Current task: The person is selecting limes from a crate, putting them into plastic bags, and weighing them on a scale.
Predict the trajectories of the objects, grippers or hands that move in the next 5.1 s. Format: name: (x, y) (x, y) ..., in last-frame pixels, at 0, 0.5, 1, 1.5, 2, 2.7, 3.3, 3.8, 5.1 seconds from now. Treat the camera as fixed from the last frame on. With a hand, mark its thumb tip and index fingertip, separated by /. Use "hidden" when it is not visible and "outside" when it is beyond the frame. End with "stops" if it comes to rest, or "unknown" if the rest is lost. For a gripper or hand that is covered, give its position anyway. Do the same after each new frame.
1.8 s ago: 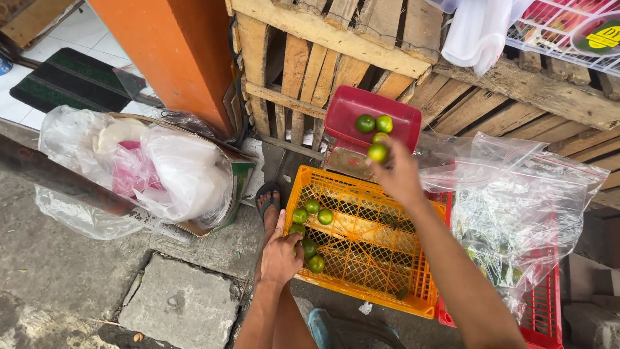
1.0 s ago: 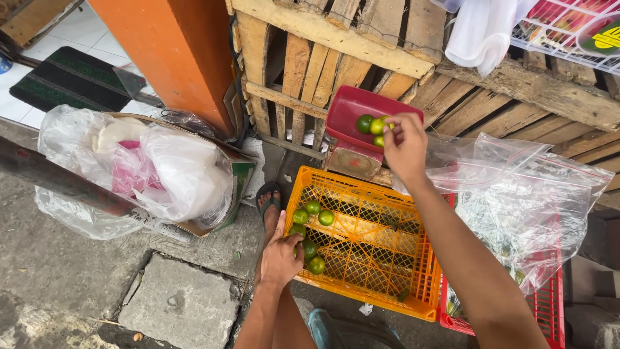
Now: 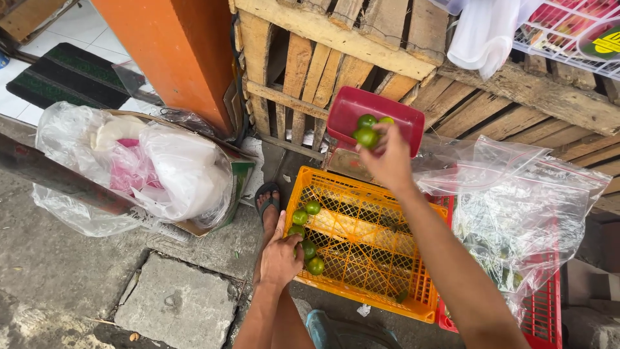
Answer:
light green lime: (367, 138) (377, 129) stops
small green lime: (313, 207) (313, 207) (313, 207) (309, 208) (355, 116) (352, 111) stops
dark green lime: (308, 249) (308, 249) (308, 249) (308, 249) (308, 249) (307, 246) (404, 140) stops
right hand: (358, 148)/(374, 129) (401, 131)/(405, 123) (344, 207)/(338, 195) (320, 226)/(303, 209) (347, 128)/(354, 106) (300, 256)/(300, 235) (396, 150)/(403, 126) (425, 139)/(419, 135) (315, 267)/(319, 251)

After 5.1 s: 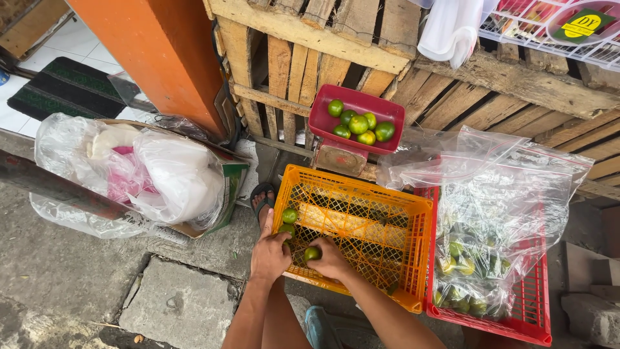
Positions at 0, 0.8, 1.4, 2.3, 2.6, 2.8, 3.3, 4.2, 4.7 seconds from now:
green lime: (312, 254) (311, 239) (311, 239) (311, 239) (311, 239) (311, 239) (315, 243) (312, 235) (350, 254)
left hand: (282, 244)/(290, 240) (281, 244)/(290, 229) (284, 247)/(290, 237) (351, 251)/(341, 218) (312, 253)/(295, 225) (308, 257)/(299, 237) (300, 256)/(313, 228) (305, 252)/(319, 233) (315, 245)/(311, 218)
right hand: (308, 262)/(312, 246) (341, 283)/(344, 272) (349, 280)/(355, 288) (350, 282)/(357, 290) (350, 282)/(353, 288) stops

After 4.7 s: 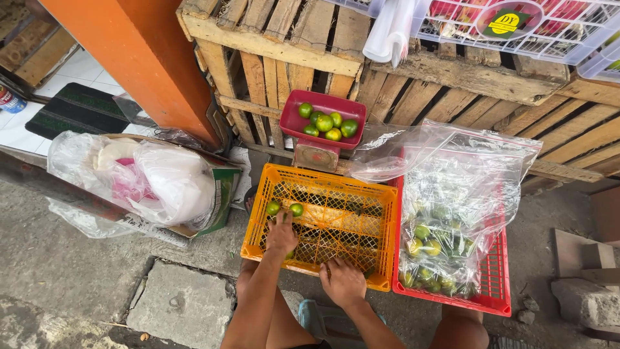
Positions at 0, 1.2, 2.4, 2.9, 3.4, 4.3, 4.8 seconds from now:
green lime: (273, 207) (265, 247) stops
empty clear zip bag: (398, 154) (439, 158) (452, 250) (394, 255) (345, 262) (345, 270) (349, 264)
left hand: (295, 235)/(291, 211) (333, 244)/(337, 239) (360, 238)/(364, 229) (342, 249)/(352, 245) (309, 255)/(314, 259) (301, 263)/(307, 245) (295, 268)/(295, 265)
right hand: (324, 266)/(328, 272) (442, 174)/(444, 181) (425, 238)/(434, 247) (404, 278)/(399, 261) (392, 292)/(408, 255) (407, 292)/(399, 270) (417, 282)/(423, 271)

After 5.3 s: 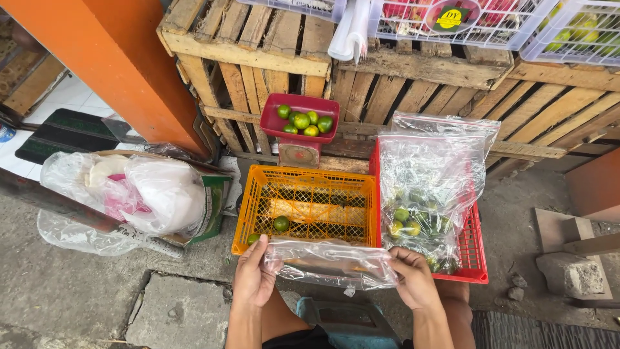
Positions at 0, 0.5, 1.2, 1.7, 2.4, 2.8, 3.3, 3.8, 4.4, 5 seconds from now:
empty clear zip bag: (329, 264) (333, 257) (321, 240) (336, 250) (339, 249) (332, 241) (336, 259) (339, 254) (332, 243) (336, 257)
left hand: (264, 238)/(266, 245) (278, 260)/(273, 250) (259, 247)/(255, 235) (281, 251)/(282, 252) (286, 252)/(282, 257) (274, 257)/(266, 243) (283, 258)/(278, 254) (288, 273)/(278, 258) (270, 256)/(264, 251) (285, 258)/(281, 262)
right hand: (387, 259)/(387, 266) (391, 266)/(392, 236) (391, 252)/(391, 253) (395, 252)/(397, 242) (397, 261)/(404, 236) (395, 255)/(403, 252) (398, 254)/(397, 247) (401, 268)/(404, 248) (400, 253)/(402, 242) (397, 245)/(390, 242)

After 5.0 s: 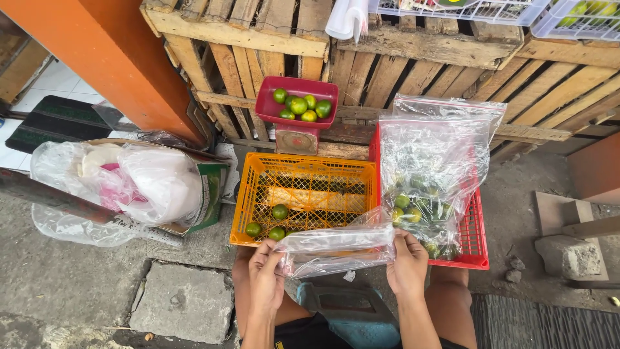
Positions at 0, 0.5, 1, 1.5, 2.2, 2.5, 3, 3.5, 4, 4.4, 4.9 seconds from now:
empty clear zip bag: (335, 247) (337, 250) (341, 249) (321, 246) (329, 221) (339, 234) (335, 229) (327, 226) (325, 237) (349, 244) (345, 255)
left hand: (283, 250)/(279, 253) (268, 245)/(271, 243) (283, 261)/(273, 260) (273, 251)/(268, 236) (263, 243)/(252, 236) (280, 256)/(269, 238) (264, 252)/(261, 246) (271, 257)/(257, 239) (271, 257)/(256, 247) (286, 262)/(289, 255) (294, 254)/(296, 254)
right hand: (397, 234)/(390, 230) (405, 232)/(385, 229) (391, 252)/(392, 238) (375, 262)/(365, 236) (408, 251)/(401, 231) (388, 256)/(395, 224) (409, 237)/(419, 221) (365, 258)/(382, 228) (371, 250)/(375, 231) (406, 240)/(406, 228) (398, 244)/(397, 241)

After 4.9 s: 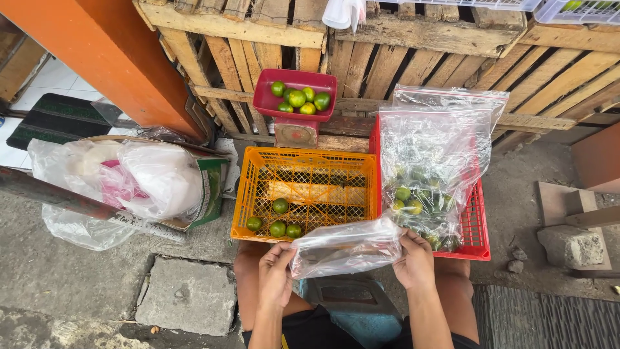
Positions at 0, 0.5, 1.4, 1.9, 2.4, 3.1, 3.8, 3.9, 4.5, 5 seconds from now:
empty clear zip bag: (345, 248) (343, 243) (338, 238) (342, 249) (357, 239) (341, 227) (339, 255) (339, 270) (337, 271) (342, 266)
left hand: (294, 248)/(296, 248) (297, 260)/(290, 248) (276, 261)/(274, 241) (291, 286)/(290, 269) (293, 277)/(285, 264) (278, 257)/(271, 261) (289, 256)/(277, 232) (309, 235)/(307, 218) (329, 204)/(333, 197) (324, 200)/(325, 199)
right hand: (399, 237)/(398, 234) (406, 259)/(409, 229) (397, 242)/(403, 234) (394, 256)/(393, 228) (411, 228)/(420, 216) (405, 234)/(413, 220) (398, 249)/(395, 233) (380, 252)/(375, 240) (383, 248)/(380, 237) (391, 245)/(391, 233)

